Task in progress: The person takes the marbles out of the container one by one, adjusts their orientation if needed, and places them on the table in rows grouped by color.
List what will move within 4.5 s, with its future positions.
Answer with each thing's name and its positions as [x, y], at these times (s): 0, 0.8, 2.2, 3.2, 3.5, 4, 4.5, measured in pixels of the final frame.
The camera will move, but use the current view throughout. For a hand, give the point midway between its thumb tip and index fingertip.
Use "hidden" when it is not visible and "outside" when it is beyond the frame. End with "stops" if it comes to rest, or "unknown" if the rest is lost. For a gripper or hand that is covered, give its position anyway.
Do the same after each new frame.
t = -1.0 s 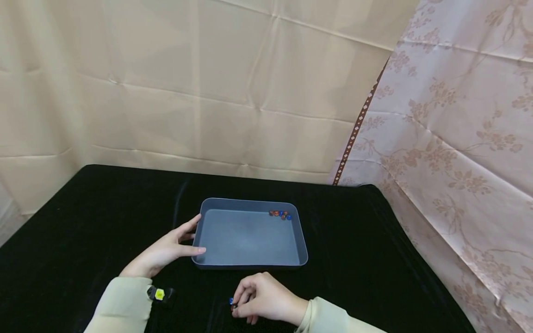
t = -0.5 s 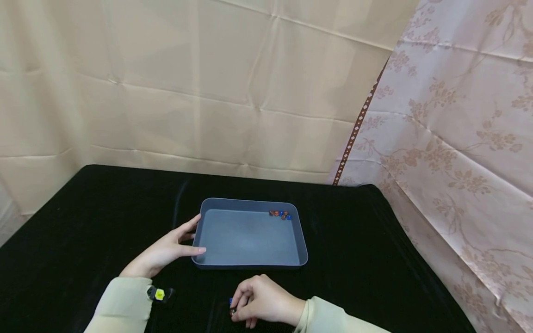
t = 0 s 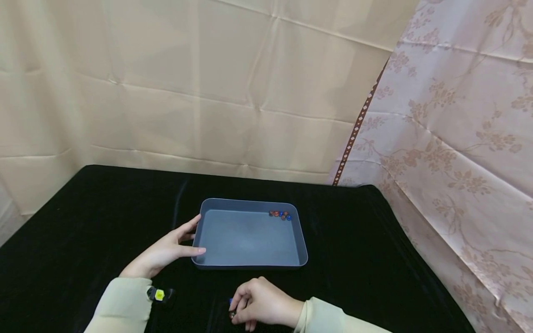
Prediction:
right hand: [233, 317] [232, 316] [244, 289] [259, 252] [263, 243] [268, 231] [269, 222]

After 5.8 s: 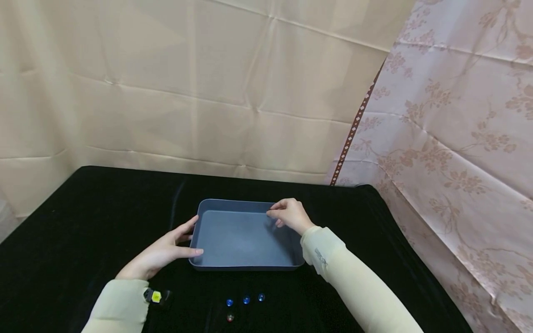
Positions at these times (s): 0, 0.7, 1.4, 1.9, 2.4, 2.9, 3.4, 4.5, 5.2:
red glass marble: [269, 213] [269, 213] [269, 213] [269, 214] [267, 216] [266, 217] [268, 219] [268, 219] [269, 226]
right hand: [269, 212] [270, 212] [269, 215] [268, 216] [266, 218] [266, 220] [267, 220] [268, 219] [268, 226]

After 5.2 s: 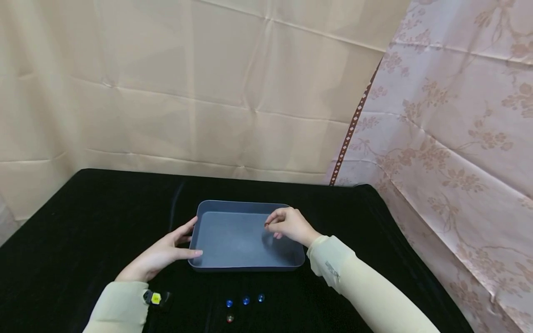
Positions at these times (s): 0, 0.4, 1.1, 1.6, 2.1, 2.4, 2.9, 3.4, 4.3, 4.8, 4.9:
red glass marble: [267, 227] [267, 232] [263, 248] [262, 260] [259, 275] [256, 283] [251, 300] [249, 309] [247, 311] stops
right hand: [267, 227] [267, 232] [263, 250] [262, 263] [259, 277] [256, 285] [252, 303] [250, 309] [247, 312] stops

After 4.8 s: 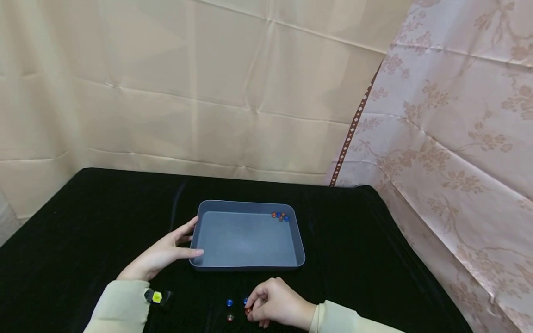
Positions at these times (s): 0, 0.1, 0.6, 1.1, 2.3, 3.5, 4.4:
right hand: [248, 314] [248, 314] [249, 314] [249, 311] [266, 223] [279, 183] [271, 202]

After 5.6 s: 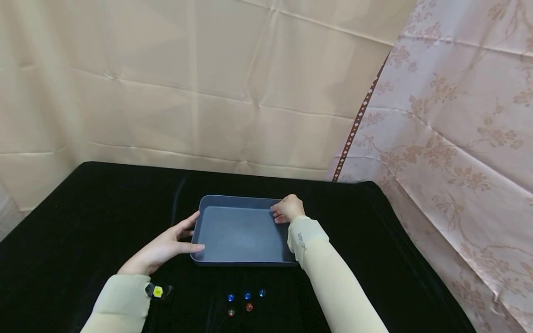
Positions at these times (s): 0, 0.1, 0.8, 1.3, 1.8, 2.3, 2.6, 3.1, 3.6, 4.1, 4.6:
red glass marble: hidden hidden [273, 214] [273, 215] [272, 214] [276, 207] [276, 204] [279, 204] [280, 207] [278, 212] [276, 218]
right hand: [272, 209] [272, 210] [273, 213] [274, 215] [271, 212] [275, 207] [276, 204] [278, 205] [279, 208] [277, 213] [276, 220]

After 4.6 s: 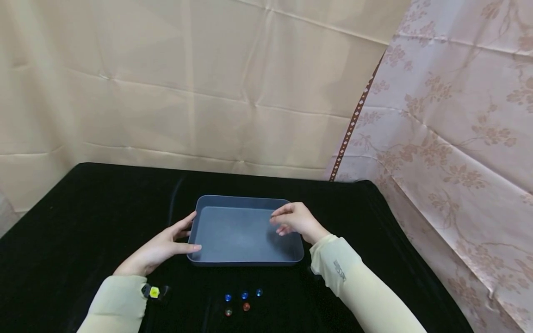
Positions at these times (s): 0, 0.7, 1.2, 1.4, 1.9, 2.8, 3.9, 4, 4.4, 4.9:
red glass marble: [272, 217] [269, 228] [268, 238] [268, 242] [269, 254] [268, 281] [262, 301] stops
right hand: [272, 219] [269, 230] [268, 239] [268, 244] [269, 256] [267, 283] [262, 304] stops

